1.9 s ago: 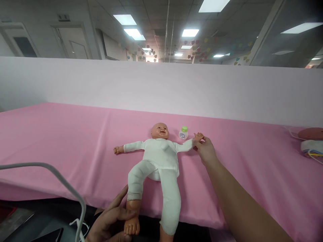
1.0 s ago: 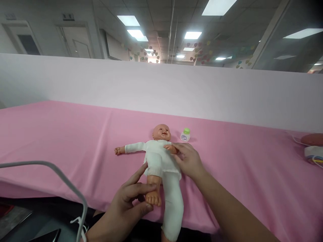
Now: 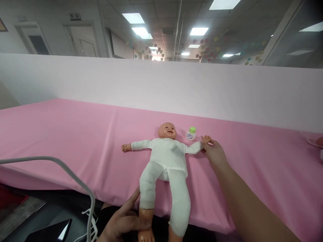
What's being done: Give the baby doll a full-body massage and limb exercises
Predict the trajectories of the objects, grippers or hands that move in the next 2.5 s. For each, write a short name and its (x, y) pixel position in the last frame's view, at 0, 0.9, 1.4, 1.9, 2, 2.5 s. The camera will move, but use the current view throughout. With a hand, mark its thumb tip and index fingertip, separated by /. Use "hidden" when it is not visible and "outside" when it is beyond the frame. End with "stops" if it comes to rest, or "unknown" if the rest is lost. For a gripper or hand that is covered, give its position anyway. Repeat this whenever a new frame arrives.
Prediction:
left hand: outside/(148, 227) (163, 213)/(169, 196) outside/(150, 226) (143, 241)/(148, 219) (143, 232)/(147, 211) (167, 186)/(169, 174)
right hand: (201, 141)/(204, 139) (175, 153)/(171, 145) unknown

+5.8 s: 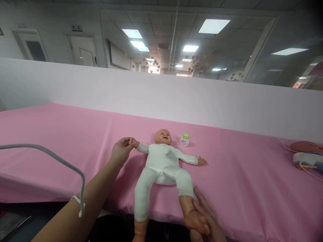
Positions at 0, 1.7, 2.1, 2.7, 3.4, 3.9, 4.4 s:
left hand: (136, 142)/(134, 140) (127, 143)/(126, 143) (138, 140)/(138, 137) (161, 156)/(165, 156) (134, 140)/(133, 140) (133, 143)/(130, 143) (148, 139)/(147, 135)

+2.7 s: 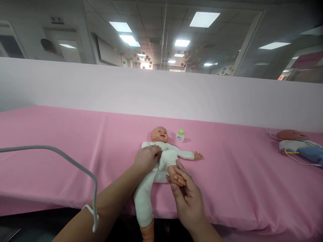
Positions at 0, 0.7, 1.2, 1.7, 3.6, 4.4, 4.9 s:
left hand: (157, 155)/(162, 154) (128, 141)/(128, 141) (128, 143)/(125, 143) (142, 138)/(141, 134) (140, 141)/(138, 140) (151, 152)/(153, 148) (129, 142)/(126, 143)
right hand: (173, 184)/(174, 168) (183, 232)/(181, 208) unknown

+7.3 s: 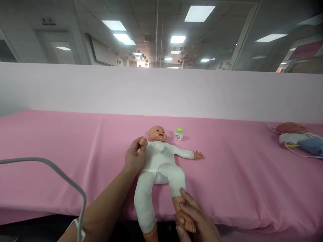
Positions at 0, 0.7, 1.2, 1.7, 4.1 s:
left hand: (145, 145)/(145, 139) (145, 145)/(146, 141) (123, 142)/(121, 144) (140, 143)/(139, 140) (148, 150)/(143, 141)
right hand: (182, 218)/(181, 200) (175, 197)/(174, 180) unknown

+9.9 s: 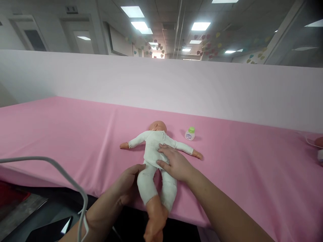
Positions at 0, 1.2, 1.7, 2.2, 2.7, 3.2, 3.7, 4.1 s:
left hand: (149, 166)/(155, 171) (150, 181)/(157, 165) (153, 176)/(158, 159) (155, 173)/(159, 156) (158, 164)/(159, 151) (158, 156)/(159, 146) (159, 148)/(158, 139) (157, 148)/(158, 138)
right hand: (157, 162)/(156, 151) (166, 191)/(161, 166) (164, 170)/(160, 157) (158, 174)/(158, 156) (156, 170)/(159, 151) (156, 162)/(161, 146) (159, 151)/(162, 139) (158, 149)/(161, 139)

